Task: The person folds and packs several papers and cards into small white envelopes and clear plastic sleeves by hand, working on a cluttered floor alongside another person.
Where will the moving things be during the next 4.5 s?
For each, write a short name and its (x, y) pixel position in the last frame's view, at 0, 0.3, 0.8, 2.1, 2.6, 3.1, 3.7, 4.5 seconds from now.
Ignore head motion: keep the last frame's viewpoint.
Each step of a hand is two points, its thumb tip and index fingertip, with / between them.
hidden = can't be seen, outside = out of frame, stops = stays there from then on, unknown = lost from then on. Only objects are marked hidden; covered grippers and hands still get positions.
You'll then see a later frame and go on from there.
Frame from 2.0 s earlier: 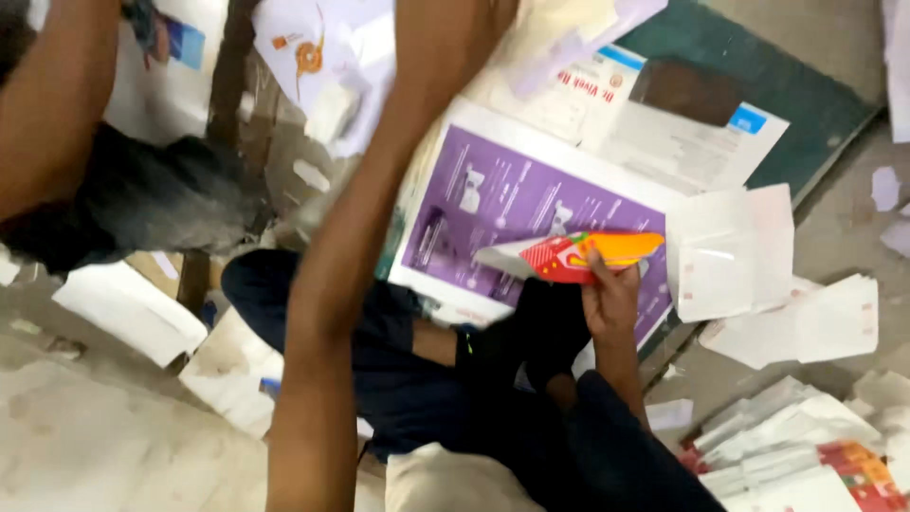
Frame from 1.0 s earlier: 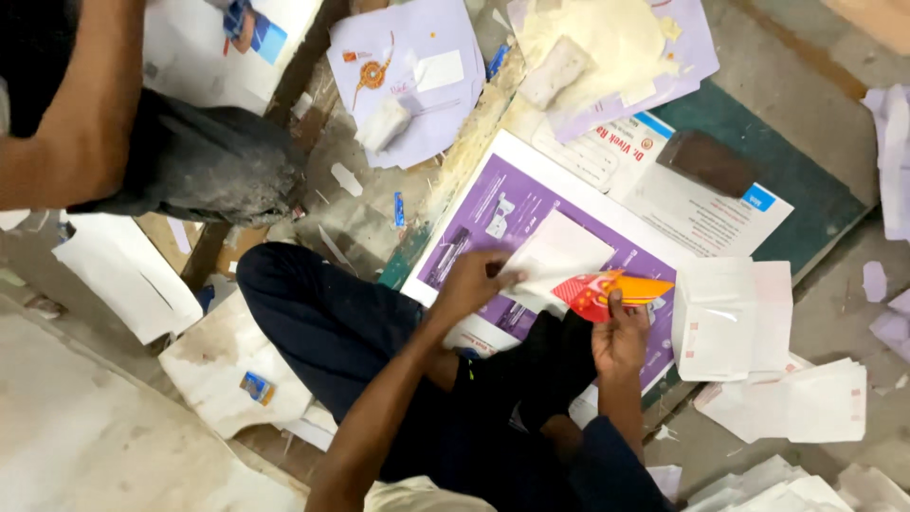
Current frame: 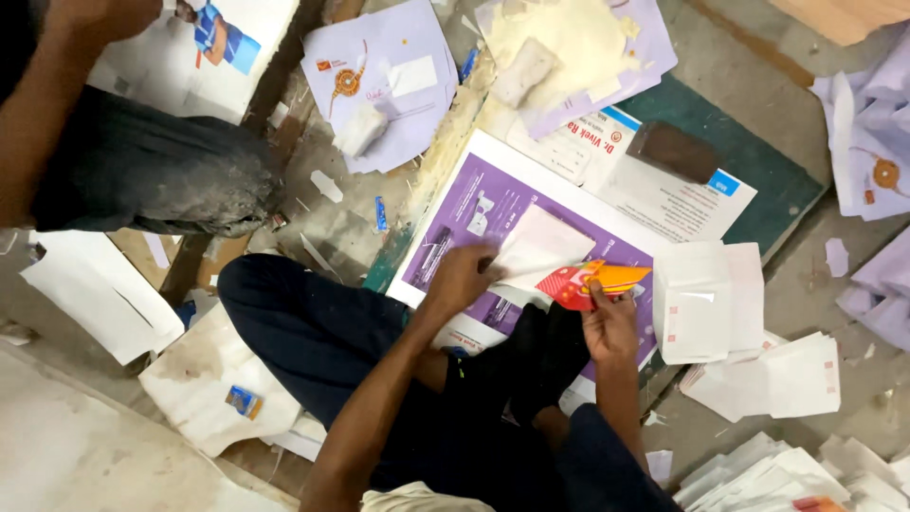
stack of white envelopes with red-orange printed fronts: (562, 263) (559, 262) (560, 263) (570, 249) (573, 244) (568, 256) (577, 257) (584, 256)
left hand: (507, 267)/(506, 249) (500, 261)/(502, 241) (516, 259)/(525, 247) (524, 265)/(523, 249) (522, 245)/(521, 246) (518, 264)/(521, 254) (561, 283)/(569, 264) (534, 259)/(532, 244)
right hand: (595, 280)/(605, 264) (598, 277)/(602, 264) (604, 281)/(609, 274) (606, 271)/(612, 259) (609, 268)/(621, 251) (606, 274)/(615, 258) (619, 267)/(619, 256) (619, 274)/(635, 249)

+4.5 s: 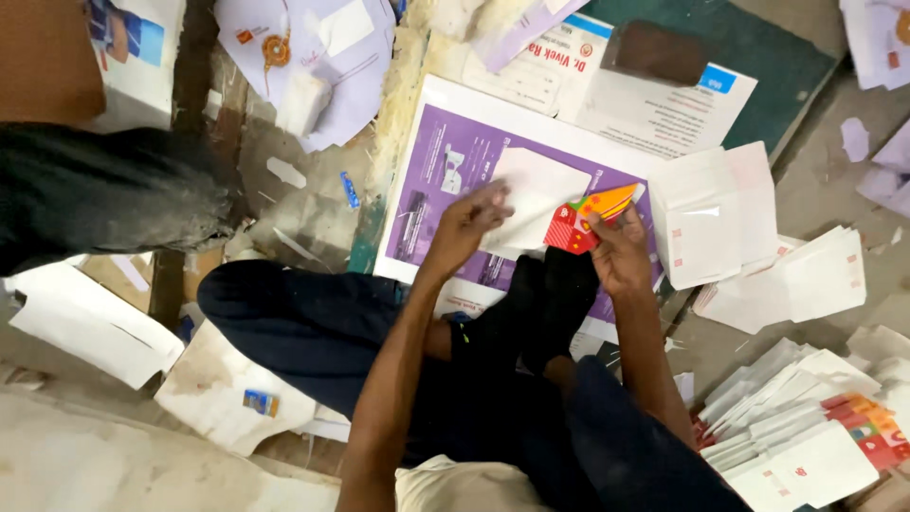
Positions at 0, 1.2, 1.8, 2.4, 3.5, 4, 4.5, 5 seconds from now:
left hand: (502, 215)/(499, 199) (495, 213)/(495, 194) (504, 220)/(503, 205) (509, 223)/(508, 205) (539, 214)/(529, 210) (515, 216)/(505, 204) (516, 225)/(511, 207) (521, 224)/(516, 208)

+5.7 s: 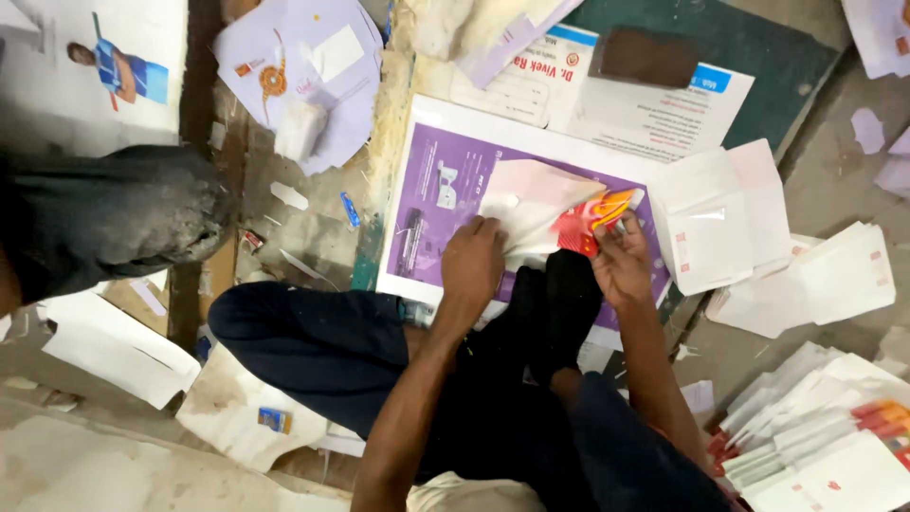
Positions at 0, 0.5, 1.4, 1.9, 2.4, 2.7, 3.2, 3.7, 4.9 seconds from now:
left hand: (518, 236)/(505, 223) (519, 242)/(510, 222) (517, 242)/(509, 227) (524, 245)/(516, 227) (526, 251)/(517, 231) (527, 245)/(518, 228) (530, 249)/(524, 229) (549, 238)/(541, 212) (542, 242)/(537, 220)
right hand: (598, 228)/(610, 208) (600, 226)/(608, 206) (606, 222)/(610, 200) (602, 222)/(607, 199) (608, 223)/(606, 206) (609, 220)/(609, 198) (612, 221)/(609, 202) (620, 217)/(603, 204) (622, 231)/(634, 206)

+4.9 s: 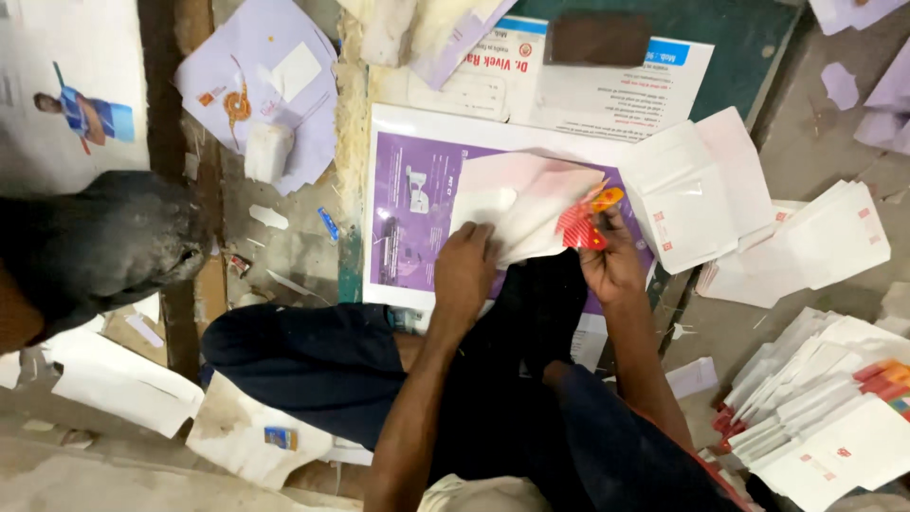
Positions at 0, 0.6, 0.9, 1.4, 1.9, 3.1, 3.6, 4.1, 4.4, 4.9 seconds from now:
stack of white envelopes with red-orange printed fronts: (530, 205) (520, 217) (522, 215) (522, 231) (395, 468) hidden hidden hidden hidden hidden
stack of white envelopes with red-orange printed fronts: (697, 189) (697, 189) (697, 189) (697, 189) (697, 189) (697, 189) (677, 199) (659, 208) (684, 228) (573, 269)
left hand: (511, 243)/(503, 222) (512, 252)/(500, 227) (513, 243)/(505, 222) (518, 241)/(507, 222) (514, 249)/(503, 219) (468, 255)/(444, 214) (652, 218)/(642, 180) (646, 229)/(627, 211) (650, 259)/(636, 241) (530, 283)/(517, 275)
right hand: (593, 225)/(603, 199) (594, 226)/(602, 201) (595, 221)/(602, 199) (593, 223)/(598, 198) (576, 210)/(564, 194) (558, 200)/(562, 185) (657, 181)/(675, 144) (655, 229)/(666, 189) (677, 214)/(722, 161) (597, 255)/(610, 238)

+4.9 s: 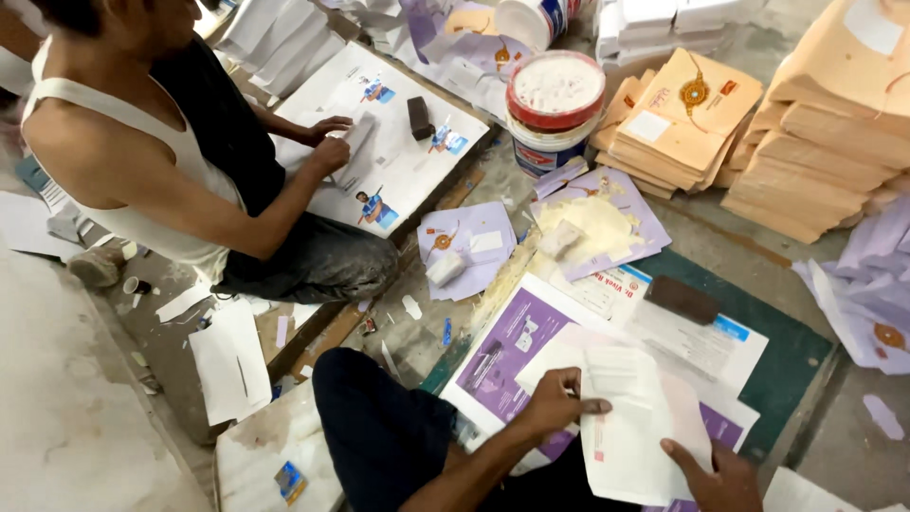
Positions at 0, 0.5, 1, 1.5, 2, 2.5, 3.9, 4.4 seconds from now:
stack of white envelopes with red-orange printed fronts: (643, 424) (641, 382) (635, 390) (638, 376) (649, 376) (645, 360) (635, 399) (640, 394)
left hand: (607, 406)/(597, 398) (604, 380)/(606, 376) (614, 409)/(612, 408) (653, 458)/(623, 436) (607, 431)/(556, 388) (614, 403)/(570, 377) (632, 419)/(629, 408) (609, 373)/(607, 371)
right hand: (666, 439)/(682, 436) (674, 415)/(694, 404) (678, 399)/(677, 362) (684, 393)/(670, 361) (700, 390)/(687, 360) (697, 383)/(686, 352) (668, 429)/(671, 420) (667, 418)/(677, 405)

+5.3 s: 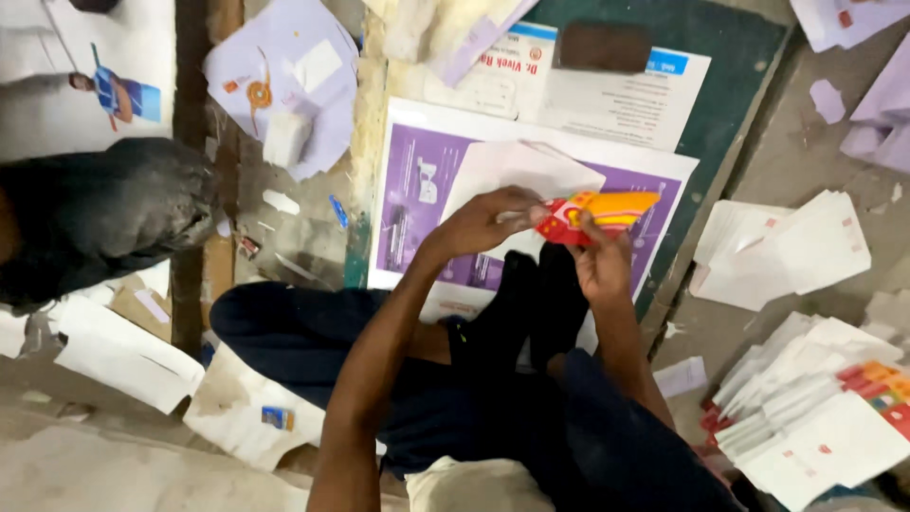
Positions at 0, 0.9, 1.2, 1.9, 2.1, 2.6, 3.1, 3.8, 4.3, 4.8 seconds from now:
stack of white envelopes with red-orange printed fronts: (555, 206) (541, 205) (539, 205) (541, 210) (535, 203) (537, 210) (535, 204) (537, 193) (538, 198) (534, 202)
left hand: (527, 221)/(529, 207) (479, 224)/(472, 220) (482, 225)/(477, 215) (492, 227)/(489, 215) (489, 229)/(483, 219) (491, 224)/(488, 208) (505, 222)/(500, 205) (499, 225)/(491, 212) (502, 222)/(493, 206) (502, 220)/(501, 207)

